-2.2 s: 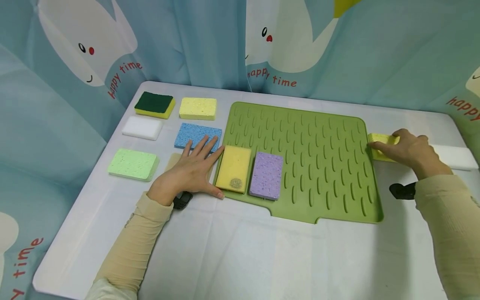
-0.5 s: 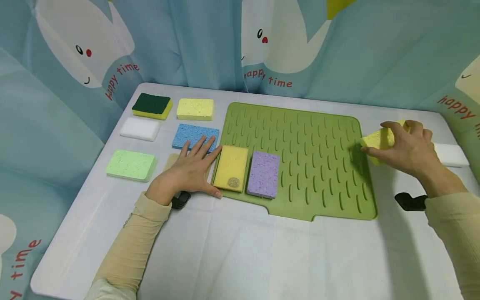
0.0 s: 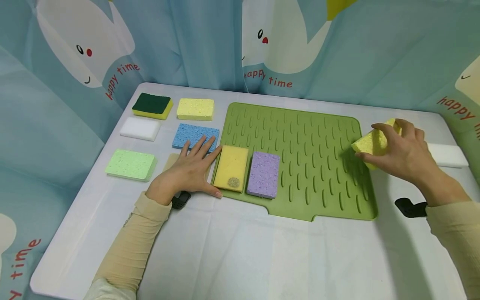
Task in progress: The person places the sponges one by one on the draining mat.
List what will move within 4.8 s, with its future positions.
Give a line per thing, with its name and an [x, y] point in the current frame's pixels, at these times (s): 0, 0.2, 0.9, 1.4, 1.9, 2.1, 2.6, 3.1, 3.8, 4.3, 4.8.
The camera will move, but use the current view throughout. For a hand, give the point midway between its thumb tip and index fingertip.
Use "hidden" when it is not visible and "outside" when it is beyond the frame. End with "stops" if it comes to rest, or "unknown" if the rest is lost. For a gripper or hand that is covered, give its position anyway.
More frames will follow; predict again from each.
yellow textured sponge: [377, 144] [373, 143] [356, 145] [346, 149] [337, 155] [333, 157] [324, 166] [314, 172] [300, 179] [296, 180] [294, 181]
right hand: [377, 140] [371, 141] [355, 145] [346, 152] [341, 154] [337, 156] [327, 165] [316, 171] [301, 179] [296, 181] [294, 182]

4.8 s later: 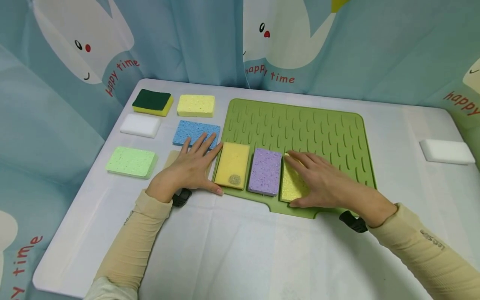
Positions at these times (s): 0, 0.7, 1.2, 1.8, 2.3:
right hand: [296, 180] [299, 178] [318, 163] [341, 153] [356, 147]

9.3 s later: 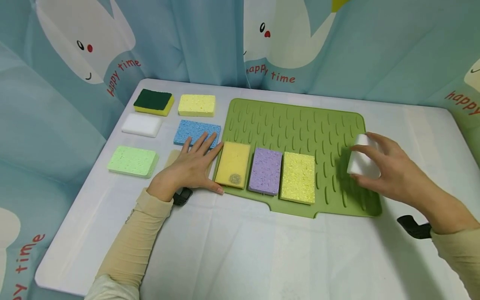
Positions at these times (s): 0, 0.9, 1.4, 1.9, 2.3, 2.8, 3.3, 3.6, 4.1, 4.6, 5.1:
white foam sponge: [365, 158] [344, 175] [334, 179] stops
beige sponge: [173, 157] [173, 157] [173, 157] [173, 157] [173, 157] [173, 157] [173, 157] [173, 157] [173, 157] [173, 157] [191, 165]
right hand: [363, 164] [342, 177] [333, 180] [332, 181] [349, 178] [368, 180] [375, 187] [375, 186] [375, 186] [380, 188] [379, 190]

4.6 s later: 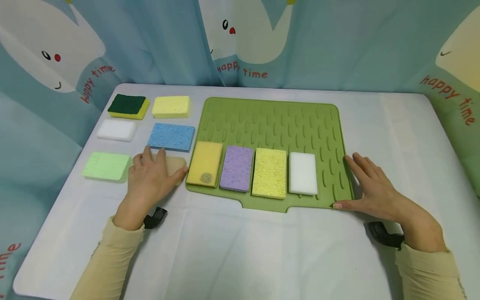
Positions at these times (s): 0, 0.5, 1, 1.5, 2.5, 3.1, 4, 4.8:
beige sponge: [167, 167] [167, 167] [166, 166] [161, 163] [189, 151] [210, 145] [245, 150] [287, 161]
left hand: [182, 158] [178, 160] [178, 167] [173, 158] [205, 145] [229, 145] [265, 156] [307, 169]

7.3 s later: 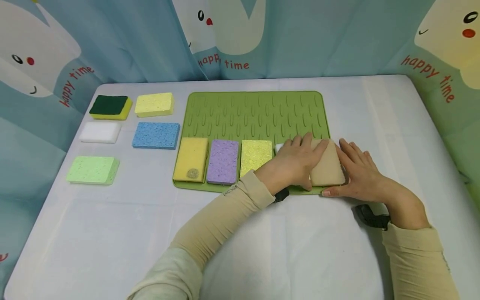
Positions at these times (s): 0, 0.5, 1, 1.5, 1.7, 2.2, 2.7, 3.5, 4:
left hand: [330, 164] [332, 165] [331, 165] [319, 146] [307, 139] [273, 125] [249, 120] [201, 116] [178, 120]

